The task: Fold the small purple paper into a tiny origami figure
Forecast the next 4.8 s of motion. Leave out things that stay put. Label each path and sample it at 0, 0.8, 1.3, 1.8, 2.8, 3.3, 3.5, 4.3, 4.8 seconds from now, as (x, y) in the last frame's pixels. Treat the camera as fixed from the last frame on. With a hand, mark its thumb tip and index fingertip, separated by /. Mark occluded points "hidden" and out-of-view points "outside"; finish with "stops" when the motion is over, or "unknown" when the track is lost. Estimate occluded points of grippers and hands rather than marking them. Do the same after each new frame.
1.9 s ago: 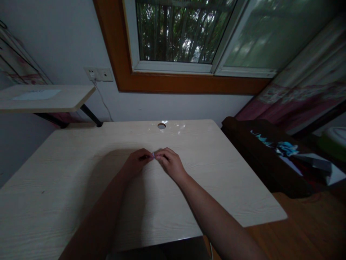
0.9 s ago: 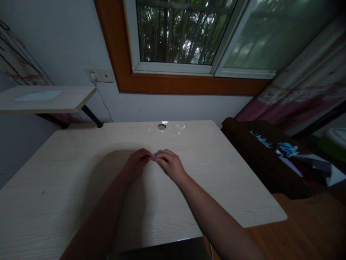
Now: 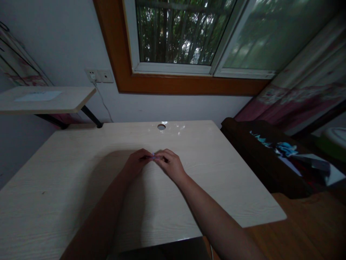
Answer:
small purple origami paper: (153, 155) (154, 155) (154, 156) (152, 155) (156, 149) (156, 150) (158, 149) (161, 147) (171, 145)
left hand: (152, 159)/(153, 157) (150, 156)/(149, 156) (152, 159)/(152, 156) (151, 157)/(150, 156) (137, 146)/(137, 143) (137, 146)/(137, 143) (137, 146)/(137, 143) stops
right hand: (156, 159)/(154, 157) (158, 157)/(157, 157) (157, 158)/(156, 158) (158, 157)/(157, 156) (165, 153)/(162, 152) (164, 152)/(163, 152) (165, 151)/(164, 151) (168, 154)/(167, 156) (177, 151)/(178, 155)

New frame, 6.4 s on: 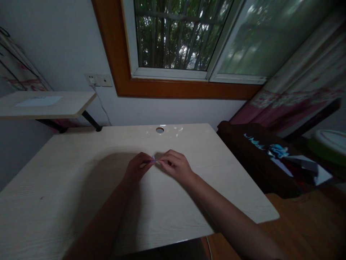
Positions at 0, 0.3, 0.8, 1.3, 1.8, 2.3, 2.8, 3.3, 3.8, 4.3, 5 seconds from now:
left hand: (153, 163)/(153, 162) (153, 162)/(153, 160) (152, 159)/(152, 161) (154, 160)/(153, 157) (150, 156)/(150, 157) (151, 157)/(151, 155) (150, 157)/(151, 156) (151, 159)/(153, 157) (150, 159)/(152, 158) stops
right hand: (160, 163)/(158, 162) (156, 159)/(155, 158) (156, 156)/(157, 158) (158, 155)/(159, 157) (158, 156)/(155, 153) (157, 157)/(155, 157) (158, 156)/(155, 157) (158, 158)/(155, 158) (157, 160)/(154, 158) (156, 160)/(154, 159) (156, 161)/(154, 161)

